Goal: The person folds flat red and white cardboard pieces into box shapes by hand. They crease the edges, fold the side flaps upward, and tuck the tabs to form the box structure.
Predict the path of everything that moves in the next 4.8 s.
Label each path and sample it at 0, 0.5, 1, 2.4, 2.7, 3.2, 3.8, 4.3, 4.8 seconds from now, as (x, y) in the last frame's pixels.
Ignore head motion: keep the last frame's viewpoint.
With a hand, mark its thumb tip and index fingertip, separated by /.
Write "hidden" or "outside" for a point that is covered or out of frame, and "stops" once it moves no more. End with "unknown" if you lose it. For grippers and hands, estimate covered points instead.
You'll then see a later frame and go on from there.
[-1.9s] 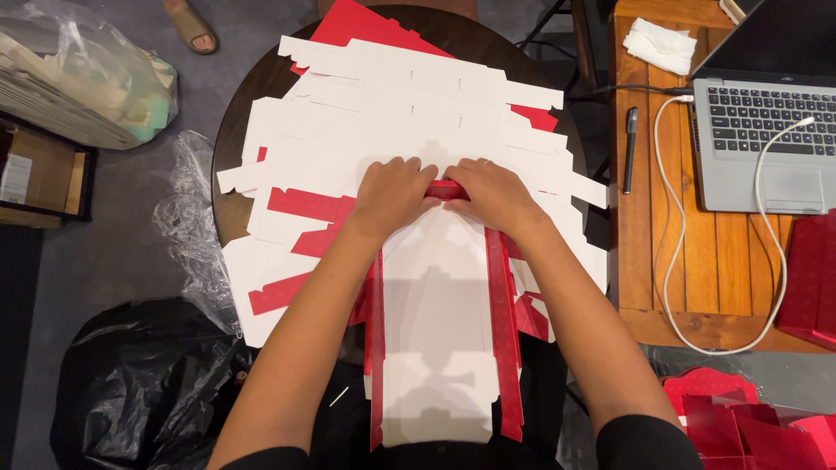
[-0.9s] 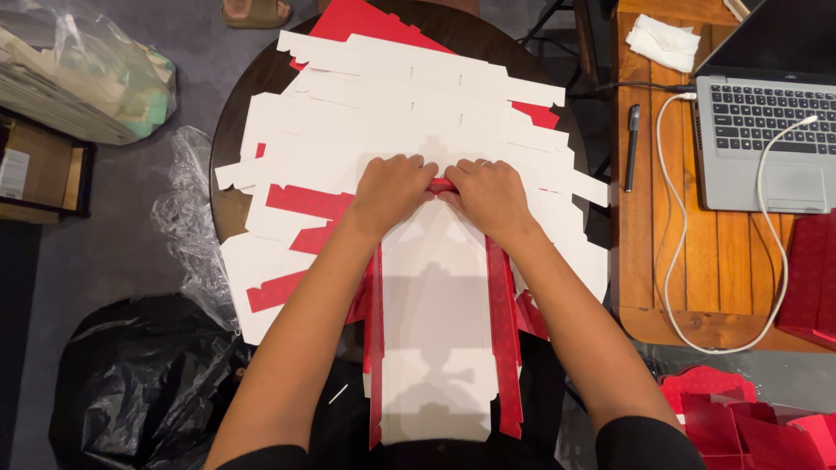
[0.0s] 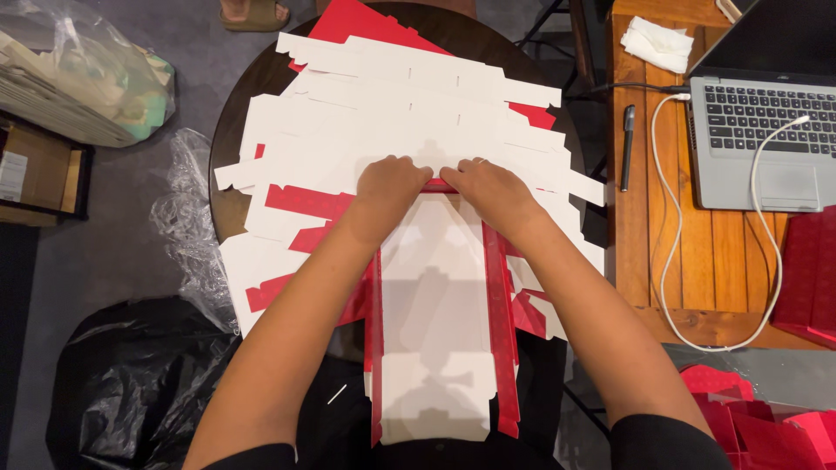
left hand: (402, 186)/(411, 183) (415, 190)/(411, 178) (427, 194)/(412, 182) (422, 192)/(407, 179) (423, 193)/(411, 178) (428, 192)/(415, 184) (414, 185)/(410, 183) (387, 179)/(392, 183) (430, 199)/(426, 177)
right hand: (476, 190)/(452, 177) (460, 200)/(454, 189) (458, 214)/(455, 212) (582, 225)/(589, 215) (513, 190)/(523, 151) (453, 192)/(454, 186) (454, 189)/(452, 180) (480, 193)/(463, 180) (475, 201)/(468, 161)

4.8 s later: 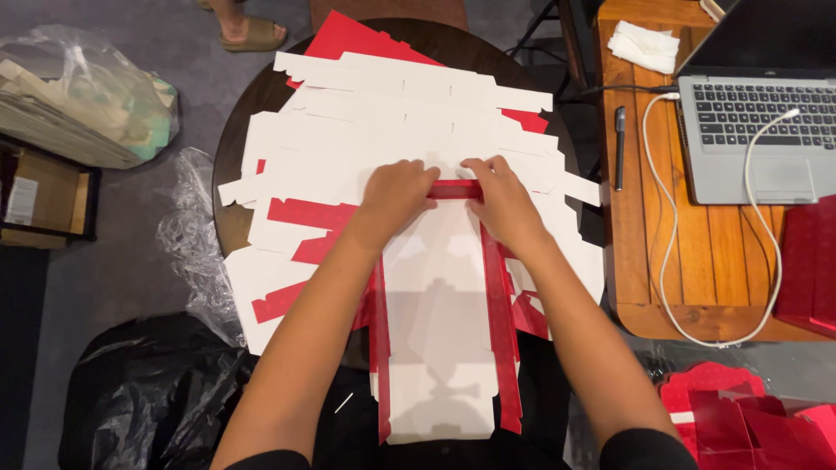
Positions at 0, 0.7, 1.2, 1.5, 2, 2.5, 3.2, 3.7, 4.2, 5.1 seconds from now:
left hand: (430, 206)/(425, 185) (448, 189)/(443, 188) (446, 184)/(444, 187) (469, 197)/(449, 186) (466, 199)/(445, 187) (465, 199)/(444, 187) (464, 199)/(445, 185) (461, 197)/(446, 185) (460, 197)/(444, 183) (454, 193)/(444, 182)
right hand: (473, 206)/(465, 167) (482, 225)/(476, 170) (483, 221)/(483, 168) (478, 220)/(491, 168) (483, 212)/(490, 191) (472, 223)/(490, 169) (485, 218)/(483, 205) (480, 224)/(479, 200) (480, 225)/(481, 203) (472, 209)/(473, 202)

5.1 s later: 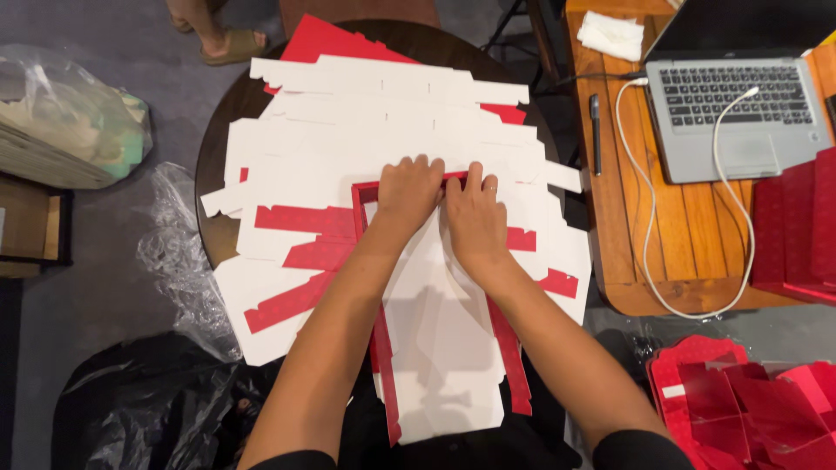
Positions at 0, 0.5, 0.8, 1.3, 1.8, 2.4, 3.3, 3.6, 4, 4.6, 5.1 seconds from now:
red and white cardboard box: (434, 304) (433, 303) (434, 303) (436, 306) (437, 304) (434, 304) (532, 298) (533, 310) (525, 309) (530, 313) (532, 310)
left hand: (440, 189)/(430, 179) (437, 191)/(427, 183) (437, 187)/(428, 182) (449, 197)/(431, 180) (435, 188)/(428, 184) (439, 193)/(429, 183) (402, 268)/(401, 207) (400, 288)/(390, 242) (399, 288)/(391, 242) (414, 291)/(408, 249) (413, 273)/(407, 239)
right hand: (460, 203)/(459, 196) (461, 208)/(461, 198) (458, 209)/(458, 197) (465, 212)/(469, 192) (466, 204)/(464, 195) (466, 203)/(463, 193) (467, 307)/(460, 309) (572, 310)/(586, 271) (589, 299)/(595, 250) (585, 297)/(589, 270) (486, 270)/(474, 267)

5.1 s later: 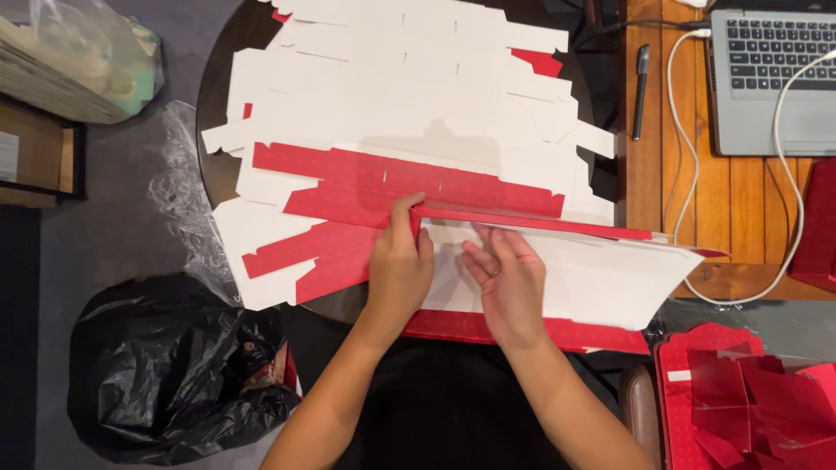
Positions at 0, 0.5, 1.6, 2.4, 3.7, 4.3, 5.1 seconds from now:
red and white cardboard box: (546, 279) (550, 283) (535, 276) (531, 250) (525, 258) (523, 261) (520, 265)
left hand: (422, 230)/(419, 193) (436, 228)/(432, 192) (426, 238)/(419, 178) (413, 239)/(389, 180) (401, 291)/(385, 230) (397, 295)/(384, 240) (389, 300)/(375, 241)
right hand: (500, 234)/(487, 230) (469, 218)/(464, 233) (458, 220)/(447, 221) (425, 326)/(439, 285) (430, 300)/(425, 288) (421, 307)/(418, 292) (416, 308)/(413, 295)

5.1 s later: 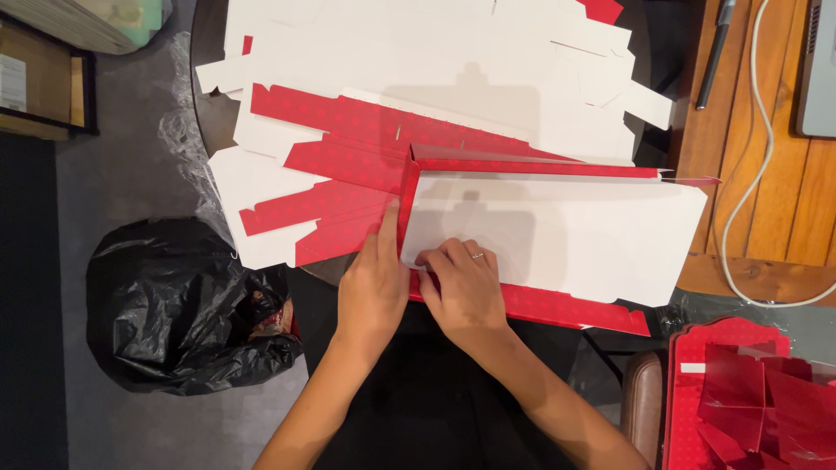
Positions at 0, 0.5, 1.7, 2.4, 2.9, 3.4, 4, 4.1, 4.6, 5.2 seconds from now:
red and white cardboard box: (542, 240) (543, 242) (524, 232) (587, 177) (546, 163) (510, 133) (503, 183) (477, 204) (459, 212) (459, 214)
left hand: (396, 265)/(384, 201) (399, 261)/(386, 203) (381, 261)/(387, 232) (401, 259)/(399, 203) (400, 235)/(391, 192) (364, 220)/(356, 189) (357, 226)/(347, 161) (393, 198)/(357, 132) (387, 180)/(379, 111) (392, 158)/(391, 109)
right hand: (423, 276)/(422, 262) (424, 275)/(416, 261) (501, 298)/(492, 290) (429, 305)/(414, 287) (423, 332)/(415, 286) (694, 236)/(785, 206) (553, 221)/(594, 153) (535, 224)/(571, 154) (522, 182)/(553, 124) (526, 156)/(544, 114)

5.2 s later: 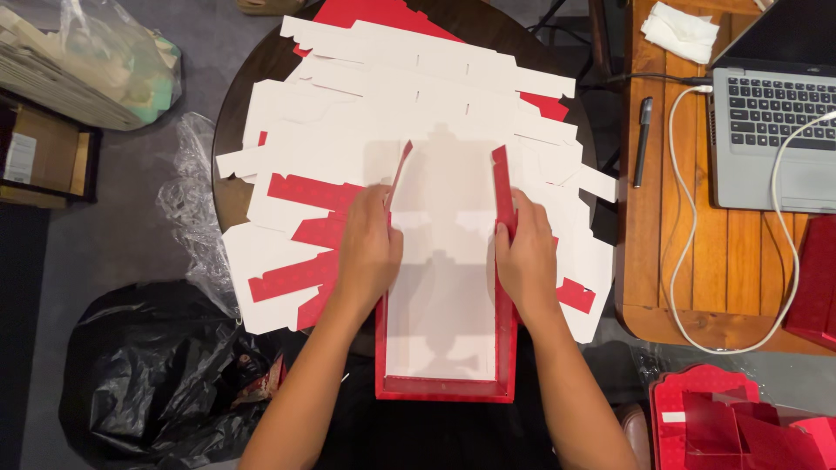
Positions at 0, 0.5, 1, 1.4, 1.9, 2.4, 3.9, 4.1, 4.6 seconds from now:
red and white cardboard box: (445, 277) (444, 294) (439, 301) (438, 302) (439, 302) (440, 302) (442, 312) stops
left hand: (385, 229)/(384, 188) (424, 229)/(428, 226) (422, 217)/(423, 222) (417, 215)/(424, 217) (434, 209)/(434, 197) (407, 215)/(405, 174) (416, 228)/(413, 227) (417, 235)/(408, 226) (409, 247)/(387, 224)
right hand: (501, 226)/(514, 192) (486, 218)/(480, 199) (479, 204)/(477, 167) (461, 218)/(450, 179) (464, 218)/(446, 189) (464, 227)/(466, 187) (499, 241)/(501, 242) (495, 248)/(508, 243) (494, 250)/(525, 224)

